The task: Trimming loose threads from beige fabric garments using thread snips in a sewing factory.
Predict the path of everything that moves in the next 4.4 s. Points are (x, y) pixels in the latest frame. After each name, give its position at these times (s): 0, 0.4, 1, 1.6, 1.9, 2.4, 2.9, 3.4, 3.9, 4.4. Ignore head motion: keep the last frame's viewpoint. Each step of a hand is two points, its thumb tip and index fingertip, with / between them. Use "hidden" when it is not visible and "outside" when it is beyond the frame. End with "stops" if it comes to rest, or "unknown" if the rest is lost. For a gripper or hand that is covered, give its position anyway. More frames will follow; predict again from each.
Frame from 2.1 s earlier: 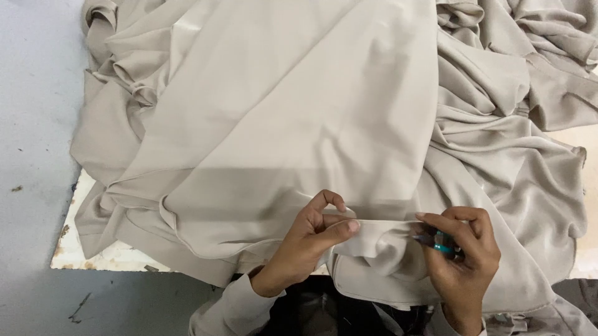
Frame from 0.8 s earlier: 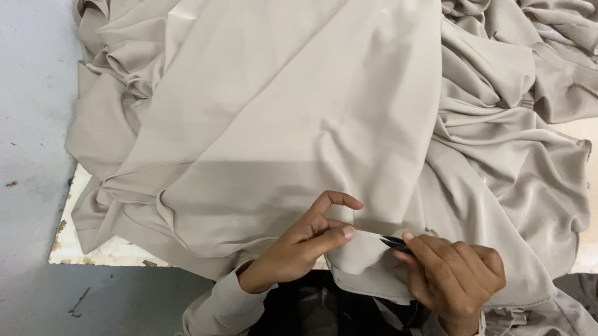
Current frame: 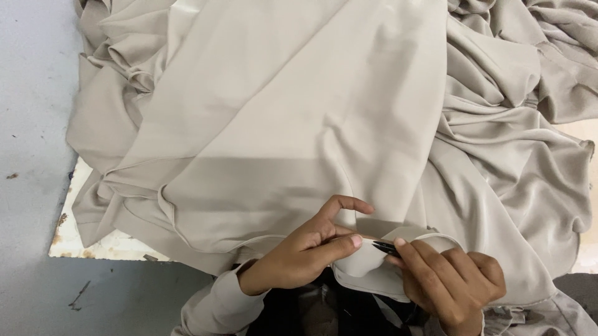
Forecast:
teal-handled thread snips: (389, 248) (383, 251) (426, 253) (468, 215) (464, 217) (502, 241) (489, 237) (401, 239) (388, 233) (387, 232)
left hand: (361, 239)/(374, 215) (361, 243)/(376, 218) (362, 251)/(375, 242) (285, 207)/(289, 212) (313, 199)/(314, 181) (354, 209)/(352, 197) (363, 226)/(345, 218) (368, 229)/(368, 194) (364, 230)/(361, 189) (364, 229)/(361, 190)
right hand: (393, 252)/(401, 240) (393, 253)/(393, 243) (416, 252)/(399, 241) (466, 202)/(469, 203) (453, 212)/(458, 205) (489, 207)/(494, 215) (479, 223)/(484, 214) (400, 241)/(408, 228) (393, 239)/(400, 226) (393, 238)/(398, 225)

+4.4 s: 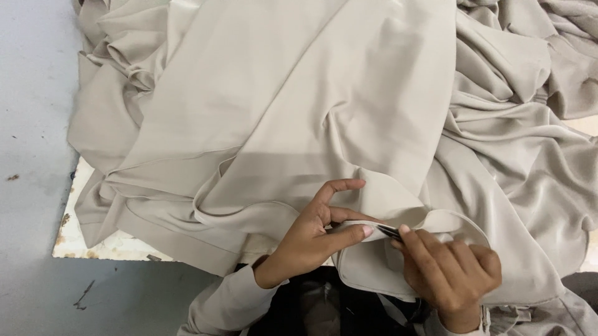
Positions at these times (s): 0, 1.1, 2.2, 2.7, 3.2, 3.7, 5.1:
teal-handled thread snips: (392, 232) (487, 242) (531, 194) (382, 191) hidden hidden (351, 143)
beige garment with elastic waistband: (334, 121) (335, 109) (331, 92) (337, 91) (355, 43) (341, 20) (356, 35)
left hand: (369, 230)/(366, 189) (330, 244)/(325, 243) (238, 190)/(248, 183) (313, 201)/(327, 182) (281, 110)/(278, 110) (281, 124)/(300, 117) (244, 42)/(245, 31)
right hand: (399, 238)/(404, 226) (443, 214)/(447, 210) (503, 162)/(507, 173) (363, 200)/(345, 187) (493, 52)/(496, 78) (380, 116)/(379, 120) (312, 144)/(321, 127)

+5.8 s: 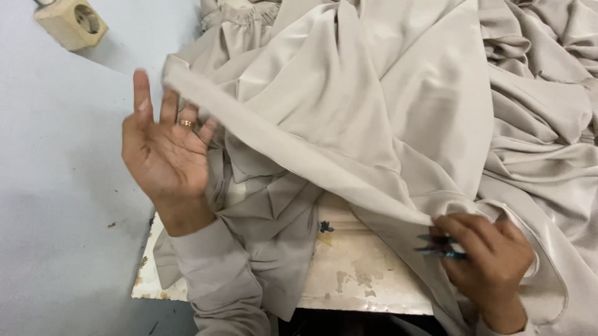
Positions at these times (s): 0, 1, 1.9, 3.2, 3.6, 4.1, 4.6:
teal-handled thread snips: (443, 248) (425, 258) (432, 258) (468, 260) (437, 230) (401, 232) (443, 237)
beige garment with elastic waistband: (378, 121) (382, 130) (391, 133) (383, 132) (384, 130) (366, 135) (371, 136)
left hand: (146, 107)/(142, 73) (216, 123)/(228, 114) (277, 146)/(273, 148) (365, 181)/(324, 167) (377, 192)/(340, 174) (344, 202)/(318, 183) (358, 202)/(337, 188)
right hand: (454, 230)/(439, 218) (446, 238)/(441, 235) (447, 236)/(444, 234) (452, 252)/(459, 237) (402, 214)/(419, 195) (385, 236)/(386, 214) (422, 239)/(419, 223)

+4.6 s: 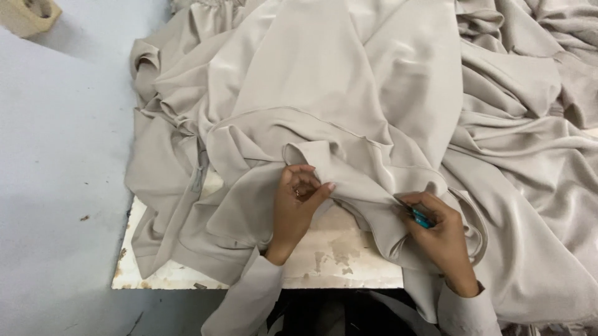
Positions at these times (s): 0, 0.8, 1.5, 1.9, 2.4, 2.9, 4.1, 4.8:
teal-handled thread snips: (417, 215) (386, 253) (394, 270) (405, 241) (392, 241) (397, 248) (393, 222) (402, 234)
left hand: (333, 184)/(312, 171) (374, 210)/(359, 199) (381, 237)/(359, 173) (372, 237)/(345, 165) (376, 241)/(351, 168) (375, 246)/(352, 172) (369, 234)/(347, 195) (370, 239)/(373, 227)
right hand: (397, 217)/(394, 202) (408, 241)/(391, 223) (375, 252)/(383, 249) (390, 245)/(402, 224) (395, 242)/(397, 233) (397, 251)/(397, 243) (398, 221)/(401, 211) (388, 241)/(399, 221)

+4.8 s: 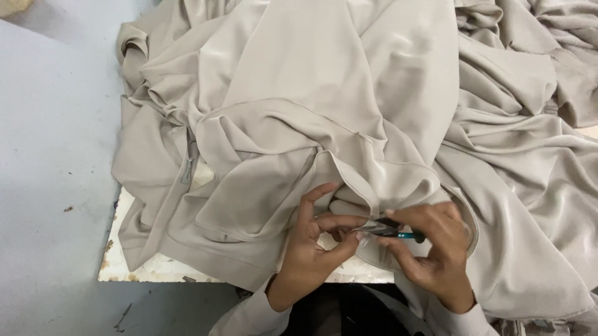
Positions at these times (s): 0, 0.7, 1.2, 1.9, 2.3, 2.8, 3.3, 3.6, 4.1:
teal-handled thread snips: (392, 231) (389, 275) (385, 237) (390, 238) (433, 228) (488, 215) (397, 238) stops
left hand: (360, 235)/(364, 223) (348, 226)/(345, 241) (332, 223)/(335, 241) (346, 215)/(347, 229) (347, 229)/(349, 214) (340, 227)/(309, 235) (361, 222)/(323, 232) (361, 226)/(323, 228) (346, 218)/(322, 224)
right hand: (378, 237)/(391, 217) (363, 252)/(368, 250) (381, 236)/(390, 228) (393, 229)/(375, 220) (543, 169)/(543, 195) (452, 188)/(466, 215) (396, 238)/(403, 224) (399, 231)/(404, 223) (394, 235)/(400, 221)

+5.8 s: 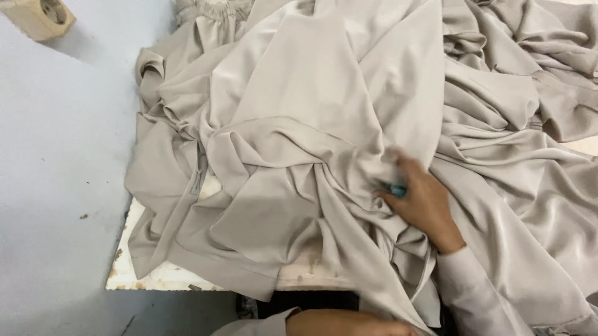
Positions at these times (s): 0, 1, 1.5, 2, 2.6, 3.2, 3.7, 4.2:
teal-handled thread snips: (395, 189) (465, 164) (505, 242) (579, 220) (420, 234) (422, 237) (411, 260) (435, 246)
beige garment with elastic waistband: (346, 140) (406, 233) (436, 267) (426, 254) (405, 269) (404, 266) (412, 269) (391, 261)
right hand: (382, 198)/(399, 157) (437, 180)/(443, 158) (459, 242)/(454, 233) (533, 215)/(539, 208) (407, 243)/(413, 221) (408, 234)/(411, 224) (412, 241)/(395, 228) (404, 252)/(424, 248)

